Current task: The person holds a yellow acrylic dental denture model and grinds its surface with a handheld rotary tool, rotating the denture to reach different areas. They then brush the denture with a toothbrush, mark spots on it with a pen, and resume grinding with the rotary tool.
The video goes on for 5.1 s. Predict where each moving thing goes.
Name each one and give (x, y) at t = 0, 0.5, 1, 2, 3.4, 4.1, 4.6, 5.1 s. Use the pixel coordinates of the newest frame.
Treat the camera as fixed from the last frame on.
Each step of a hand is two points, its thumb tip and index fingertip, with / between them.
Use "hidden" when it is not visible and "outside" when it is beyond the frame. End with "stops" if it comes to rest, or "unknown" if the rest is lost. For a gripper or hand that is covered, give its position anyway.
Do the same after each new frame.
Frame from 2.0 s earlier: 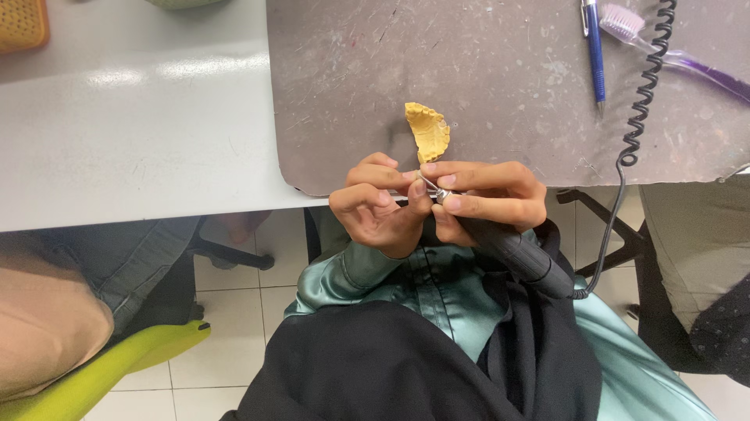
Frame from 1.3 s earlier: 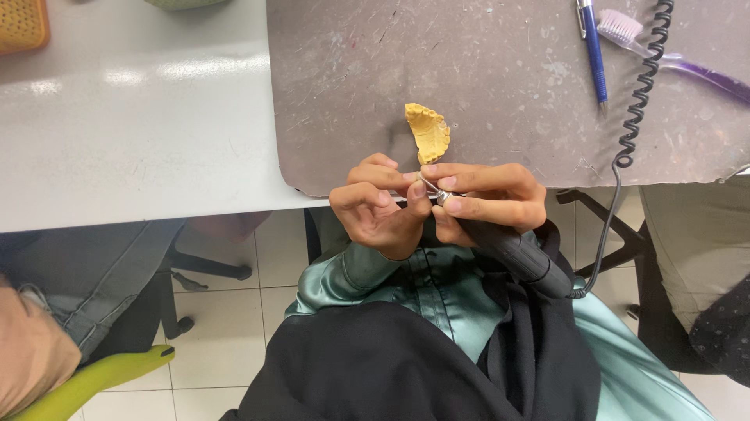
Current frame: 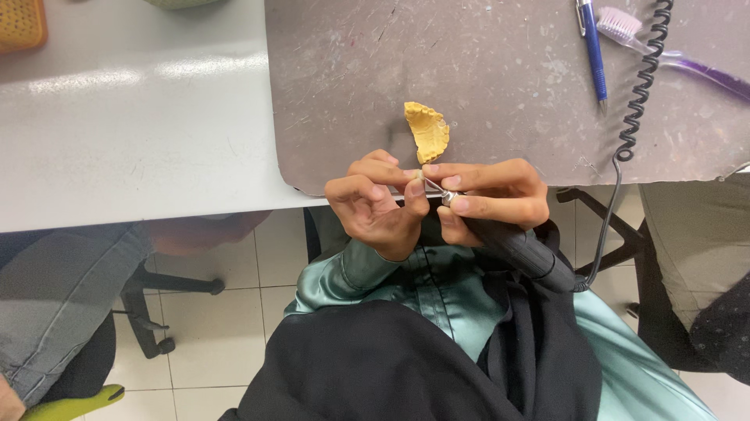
black corded rotary tool: (517, 246) (497, 216) (503, 244) (512, 245) (536, 272) (546, 278) (546, 290) (552, 296)
small white tooth crown: (418, 174) (410, 150) (415, 177) (423, 179) (442, 199) (448, 207) (449, 214) (453, 221)
left hand: (412, 176)/(370, 184) (412, 155)/(370, 163) (416, 179)/(374, 187) (429, 184)/(382, 194) (449, 208)/(405, 220) (455, 214)/(412, 228) (458, 222)/(417, 238) (461, 230)/(419, 246)
right hand: (428, 197)/(448, 193) (419, 176)/(443, 170) (429, 204)/(448, 198) (438, 203)/(456, 200) (455, 224)/(481, 224) (463, 231)/(487, 230) (464, 239)/(488, 243) (469, 245)/(494, 249)

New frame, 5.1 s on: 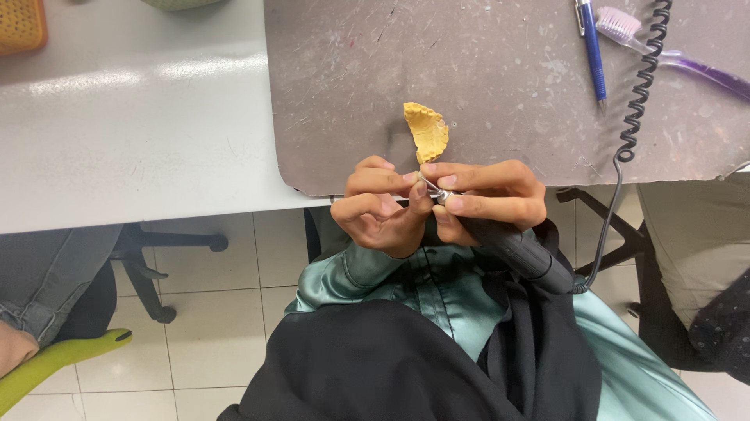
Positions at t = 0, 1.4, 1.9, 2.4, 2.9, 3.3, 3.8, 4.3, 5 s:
black corded rotary tool: (514, 246) (517, 257) (522, 262) (528, 265) (527, 268) (536, 282) (546, 290) (619, 279) (658, 303)
small white tooth crown: (418, 175) (421, 185) (425, 190) (428, 195) (429, 195) (440, 206) (446, 213) (506, 191) (538, 208)
left hand: (426, 185)/(383, 202) (430, 191)/(387, 213) (434, 196)/(390, 217) (436, 202)/(393, 222) (438, 203)/(395, 221) (443, 211)/(398, 224) (455, 213)/(407, 220) (502, 198)/(486, 175) (534, 217)/(519, 208)
right hand: (434, 199)/(456, 198) (435, 211)/(457, 209) (438, 216)/(461, 214) (443, 216)/(469, 217) (444, 218)/(470, 219) (455, 234)/(480, 232) (473, 241)/(504, 236) (530, 238)/(568, 227) (554, 255)/(600, 246)

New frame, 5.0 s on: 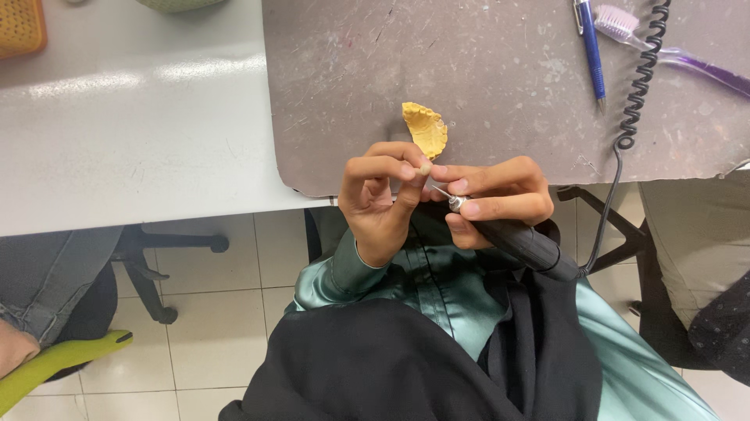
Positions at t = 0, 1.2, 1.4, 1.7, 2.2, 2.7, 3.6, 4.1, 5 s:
black corded rotary tool: (520, 243) (550, 254) (569, 254) (579, 250) (576, 254) (703, 252) outside outside hidden
small white tooth crown: (425, 167) (450, 183) (469, 194) (479, 207) (508, 201) (542, 193) (576, 119) (697, 56) hidden
left hand: (425, 176)/(408, 166) (445, 185)/(413, 169) (463, 195)/(439, 179) (472, 208)/(446, 177) (481, 200)/(456, 168) (526, 198)/(481, 188) (563, 128)/(502, 145) (661, 76)/(580, 69) unknown
right hand: (448, 210)/(475, 197) (481, 217)/(509, 205) (513, 223)/(538, 207) (543, 231)/(545, 201) (531, 239)/(536, 214) (677, 226)/(627, 184) (607, 110)/(674, 62) (734, 50)/outside unknown

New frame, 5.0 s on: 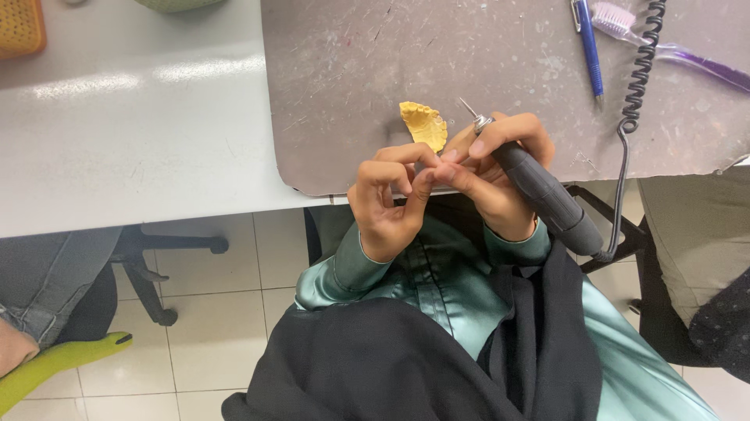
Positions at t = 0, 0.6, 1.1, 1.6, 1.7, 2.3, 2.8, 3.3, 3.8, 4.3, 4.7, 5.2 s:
black corded rotary tool: (541, 188) (565, 180) (588, 127) (587, 64) (588, 23) (555, 51) (542, 91) (534, 90) (532, 93) (534, 69) (539, 67) (543, 64)
yellow dental model: (425, 125) (425, 125) (395, 107) (380, 86) (376, 70) (382, 90) (394, 105) (390, 108) (386, 112) (393, 93) (402, 81) (381, 93)
small white tooth crown: (414, 157) (424, 138) (436, 95) (415, 43) (396, 3) (385, 42) (385, 56) (378, 60) (369, 66) (363, 55) (354, 52) (342, 48)
left hand: (434, 173)/(404, 176) (417, 144)/(369, 134) (410, 133)/(379, 59) (318, 34)/(335, 23) outside (337, 38)/(344, 28) (334, 65)/(347, 46) (334, 67)/(350, 51) (331, 72)/(357, 35) (337, 74)/(342, 43) (352, 72)/(361, 32) (302, 49)/(324, 32)
right hand: (445, 166)/(482, 145) (431, 142)/(482, 112) (444, 100)/(485, 73) (423, 38)/(477, 17) (408, 7)/outside (401, 48)/(432, 18) (399, 105)/(441, 28) (392, 105)/(427, 40) (395, 100)/(433, 32) (390, 79)/outside (385, 60)/outside (393, 62)/outside

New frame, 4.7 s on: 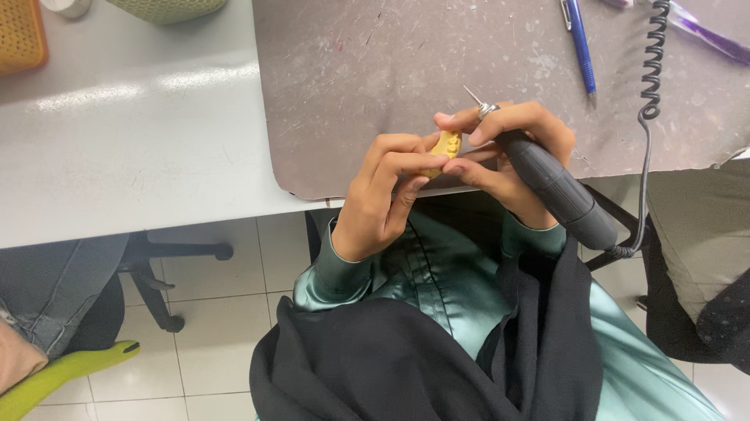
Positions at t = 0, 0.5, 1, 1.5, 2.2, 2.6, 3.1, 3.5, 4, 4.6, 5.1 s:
yellow dental model: (443, 151) (426, 159) (424, 164) (422, 160) (429, 156) (430, 159) (431, 165) (436, 159) (444, 143) (448, 142) (445, 150)
small white tooth crown: (428, 163) (419, 159) (411, 170) hidden hidden hidden (428, 164) (434, 159) (441, 156) (456, 161) (449, 170)
left hand: (425, 173)/(436, 154) (395, 163)/(408, 149) (401, 169)/(405, 158) (412, 168)/(406, 154) (424, 175)/(423, 142) (422, 175)/(429, 146) (434, 188)/(444, 175) (440, 190)/(415, 150) (449, 182)/(422, 147) (447, 183)/(446, 156) (451, 177)/(431, 157)
right hand: (446, 164)/(479, 134) (450, 163)/(477, 134) (449, 171)/(474, 143) (443, 165)/(464, 144) (449, 162)/(467, 135) (450, 166)/(469, 141) (452, 162)/(469, 142) (460, 140)/(485, 114) (450, 169)/(482, 120) (467, 163)/(491, 135) (449, 182)/(477, 140)

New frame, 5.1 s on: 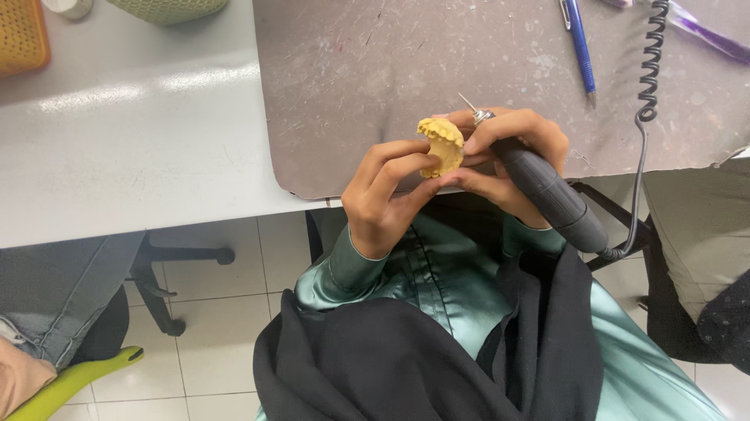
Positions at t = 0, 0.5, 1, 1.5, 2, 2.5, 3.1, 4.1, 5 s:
black corded rotary tool: (545, 187) (540, 202) (540, 210) (546, 211) (541, 215) (545, 220) (556, 246) (552, 230) (551, 230)
yellow dental model: (443, 146) (430, 174) (433, 187) (436, 191) (432, 200) (436, 204) (441, 228) (429, 190) (430, 192)
small white tooth crown: (447, 167) (441, 175) (436, 183) (438, 186) (435, 194) (444, 207) (451, 223) (440, 180) (439, 178)
left hand: (449, 174)/(428, 153) (438, 187)/(422, 154) (435, 190)/(430, 174) (438, 193)/(442, 174) (446, 198)/(444, 175) (449, 204)/(433, 183) (442, 212)/(435, 209) (435, 181)/(428, 168) (434, 176)/(428, 164)
right hand: (447, 179)/(475, 136) (447, 196)/(466, 167) (451, 205)/(476, 174) (457, 202)/(480, 174) (454, 210)/(476, 185) (459, 215)/(479, 187) (488, 231)/(503, 212) (468, 202)/(489, 191) (465, 201)/(483, 189)

